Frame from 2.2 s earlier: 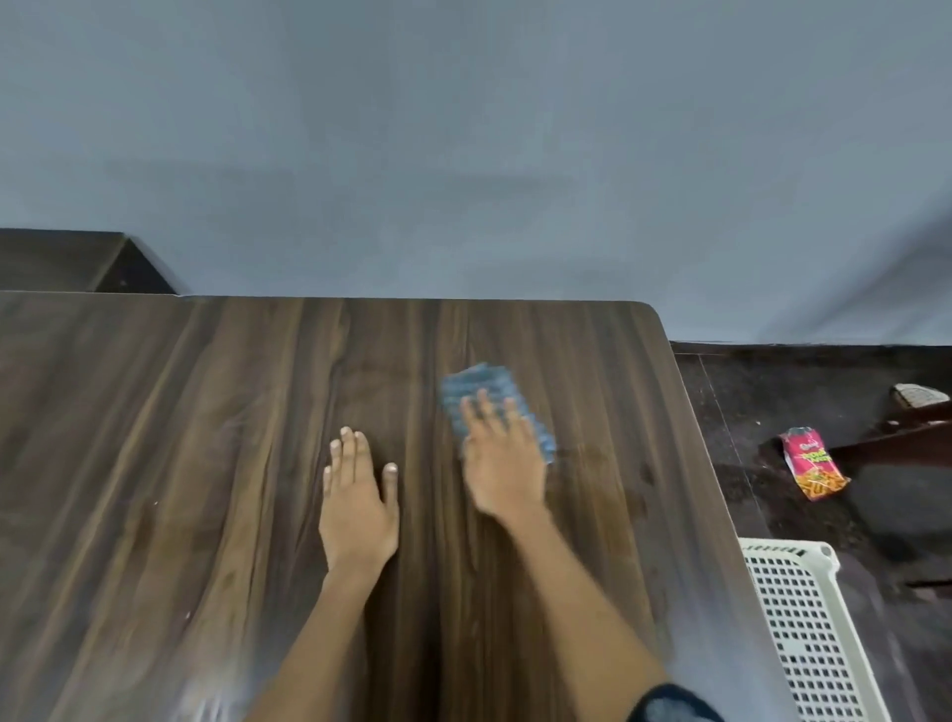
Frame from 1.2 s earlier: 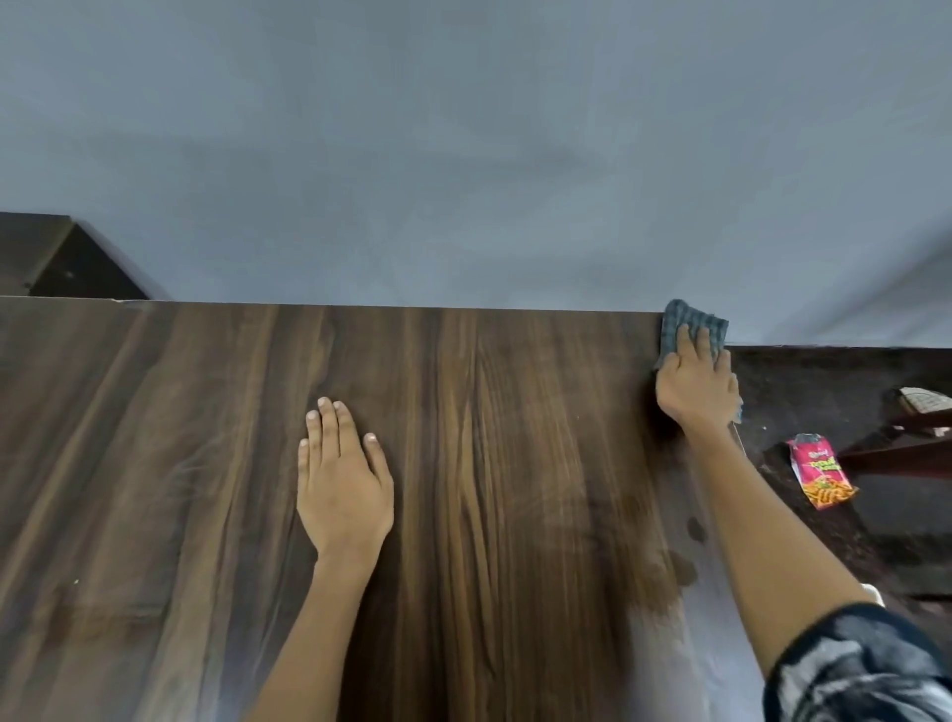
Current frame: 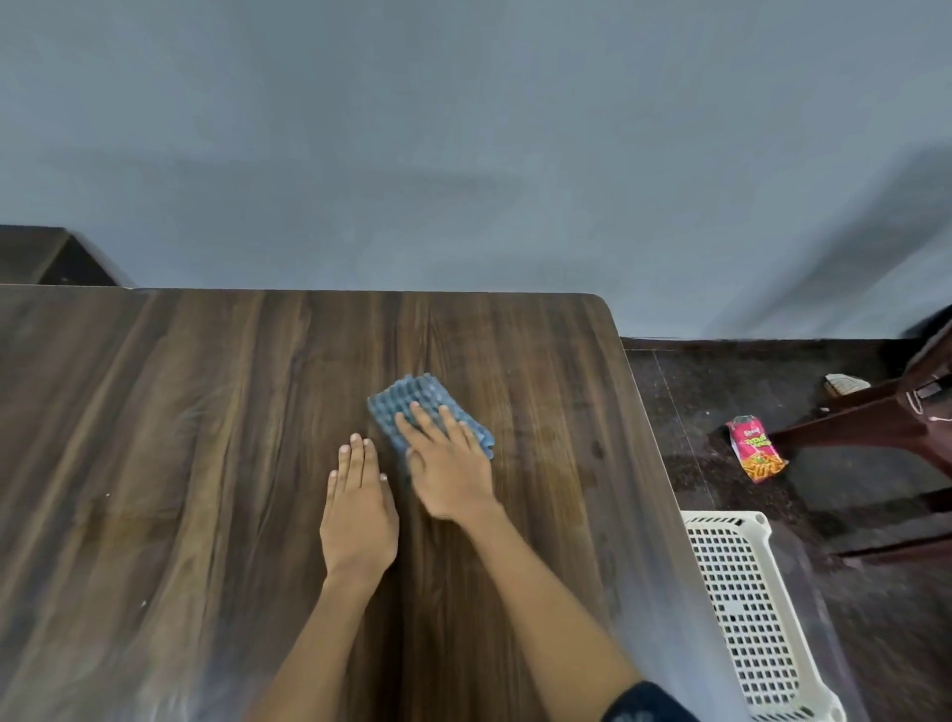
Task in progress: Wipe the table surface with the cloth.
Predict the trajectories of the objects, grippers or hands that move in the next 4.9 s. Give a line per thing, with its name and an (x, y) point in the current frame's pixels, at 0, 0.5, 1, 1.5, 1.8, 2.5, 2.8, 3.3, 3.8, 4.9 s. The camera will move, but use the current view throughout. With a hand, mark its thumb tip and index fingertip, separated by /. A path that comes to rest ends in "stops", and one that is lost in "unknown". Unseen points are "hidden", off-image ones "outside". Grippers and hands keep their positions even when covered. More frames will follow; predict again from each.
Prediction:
blue checked cloth: (428, 420) (546, 450) (585, 493) (440, 623) (622, 609) outside outside outside outside outside
left hand: (377, 475)/(357, 436) (381, 521)/(361, 479) (380, 596)/(357, 547) (375, 642)/(356, 586) (368, 689)/(350, 627) outside outside outside outside outside
right hand: (415, 442)/(409, 405) (513, 461)/(525, 420) (561, 503)/(560, 462) (405, 678)/(406, 601) (595, 626)/(596, 572) outside/(452, 695) outside/(691, 669) outside outside outside

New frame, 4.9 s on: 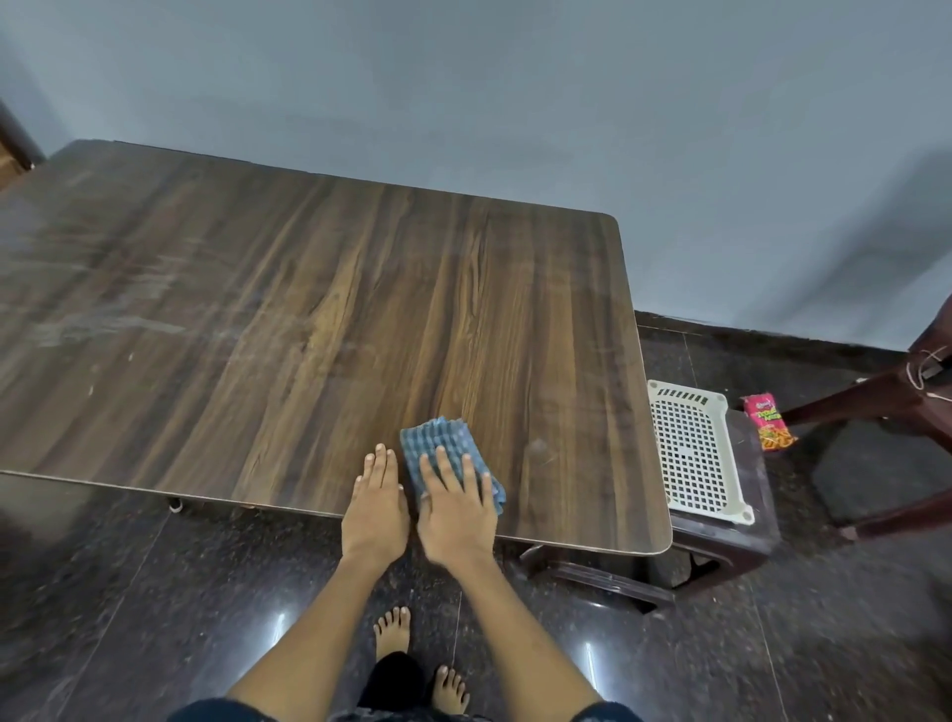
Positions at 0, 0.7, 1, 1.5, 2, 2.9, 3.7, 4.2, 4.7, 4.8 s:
blue checked cloth: (451, 463) (464, 495) (432, 491) (634, 490) (607, 446) (608, 265) (567, 213) (606, 238) (613, 265) (606, 245)
left hand: (394, 480)/(382, 444) (383, 496)/(382, 460) (365, 498)/(365, 458) (468, 464)/(468, 427) (472, 377)/(461, 355) (505, 272)/(495, 255) (505, 257)/(490, 248) stops
right hand: (430, 486)/(434, 445) (427, 515)/(445, 473) (398, 539)/(406, 512) (598, 483)/(625, 458) (579, 466)/(584, 438) (586, 268)/(598, 252) (549, 212)/(557, 201) (589, 241)/(597, 227) (592, 266)/(602, 252) (589, 245)/(601, 232)

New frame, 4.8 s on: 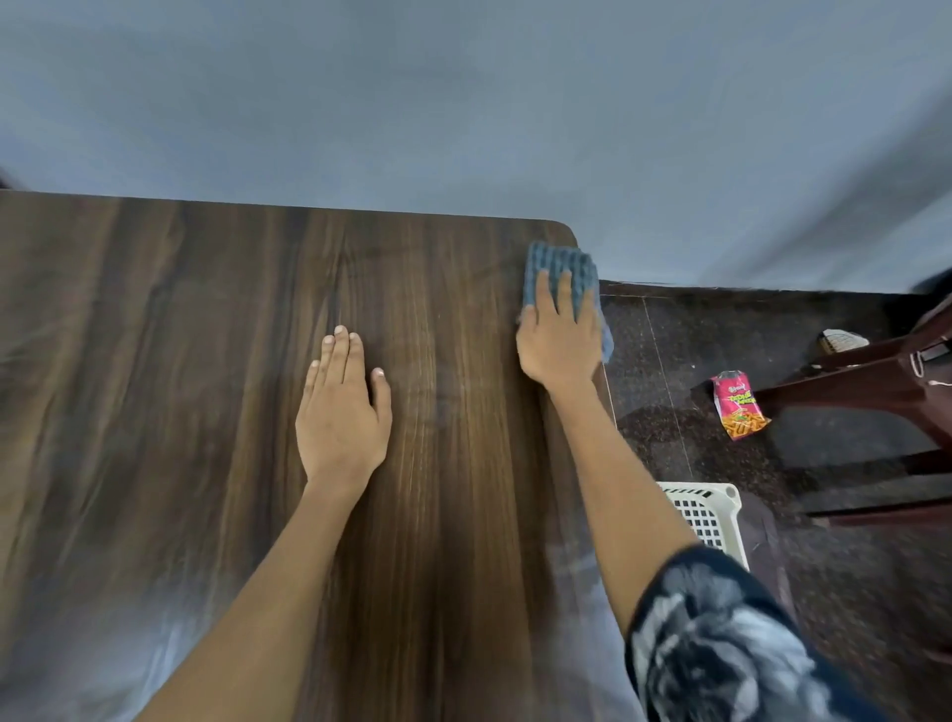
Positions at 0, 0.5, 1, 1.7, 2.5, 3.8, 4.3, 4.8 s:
blue checked cloth: (564, 299) (428, 336) (485, 323) (534, 348) (495, 478) (610, 596) (518, 609) outside
left hand: (373, 371)/(348, 337) (366, 373)/(347, 335) (366, 371)/(348, 334) (365, 369)/(348, 336) (387, 460)/(364, 418) (395, 610)/(373, 550) (396, 697)/(373, 628) outside/(366, 671)
right hand: (535, 306)/(552, 271) (412, 355)/(418, 311) (464, 320)/(502, 279) (518, 346)/(542, 309) (466, 491)/(488, 451) (588, 611)/(612, 554) (508, 635)/(519, 566) outside

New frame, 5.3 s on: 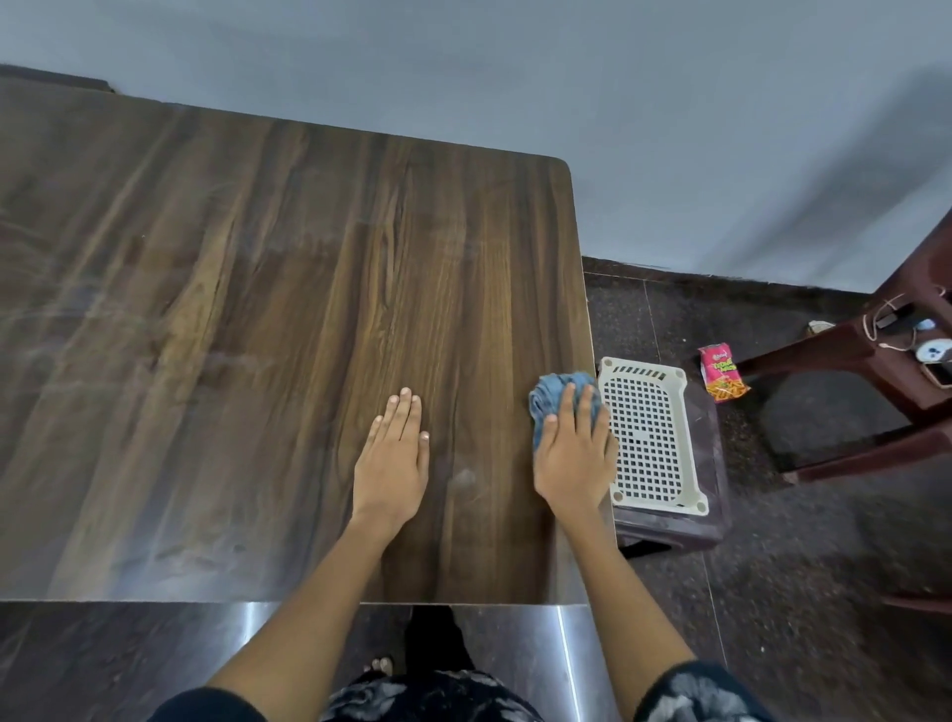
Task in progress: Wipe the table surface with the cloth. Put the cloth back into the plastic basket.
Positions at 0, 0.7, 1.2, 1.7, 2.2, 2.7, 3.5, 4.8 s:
blue checked cloth: (567, 417) (540, 495) (529, 495) (475, 568) (517, 532) (452, 408) (126, 277) outside
left hand: (421, 430)/(409, 393) (379, 516)/(376, 470) (369, 538)/(367, 491) (366, 542)/(366, 495) (382, 520)/(382, 476) (322, 397)/(313, 368) (36, 259)/(32, 240) outside
right hand: (553, 417)/(571, 391) (523, 500)/(550, 462) (516, 492)/(537, 451) (443, 581)/(474, 546) (502, 525)/(537, 487) (423, 407)/(453, 390) (81, 275)/(132, 270) outside

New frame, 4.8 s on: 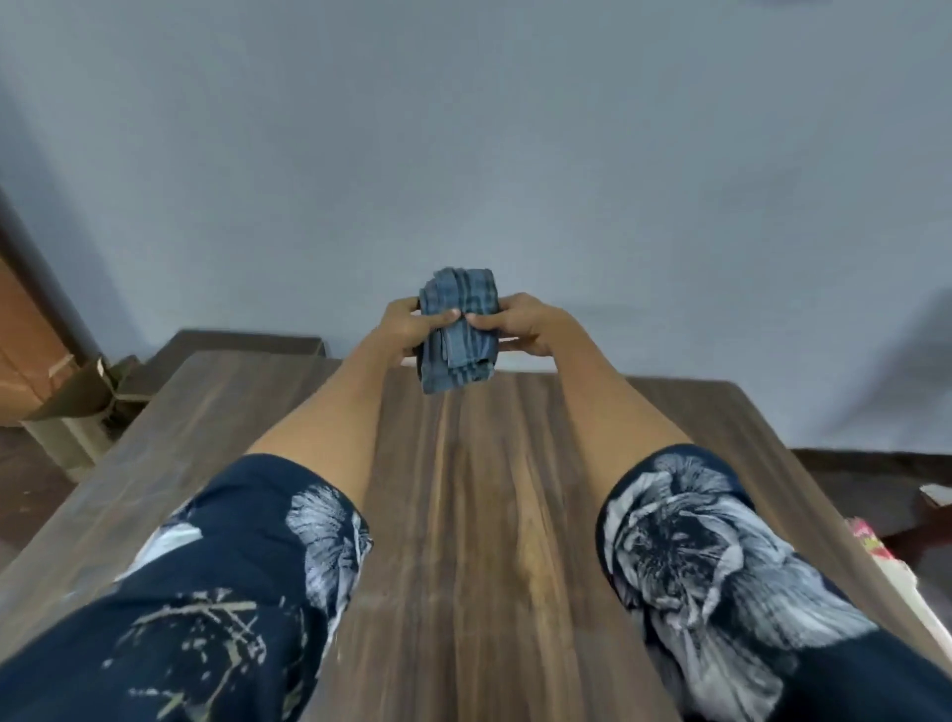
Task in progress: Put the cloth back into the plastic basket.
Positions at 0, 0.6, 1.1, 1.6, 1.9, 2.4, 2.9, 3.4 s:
blue checked cloth: (457, 329) (469, 51) (563, 97) (782, 369) (942, 524) outside (930, 651) (913, 646)
left hand: (462, 314)/(446, 309) (478, 8)/(453, 8) (575, 57)/(550, 57) (805, 344)/(772, 335) outside/(918, 493) outside (926, 634)/(883, 624) (909, 630)/(875, 614)
right hand: (462, 321)/(470, 321) (490, 34)/(495, 42) (591, 77)/(592, 87) (811, 353)/(808, 356) outside outside (950, 640)/(943, 640) (945, 644)/(942, 632)

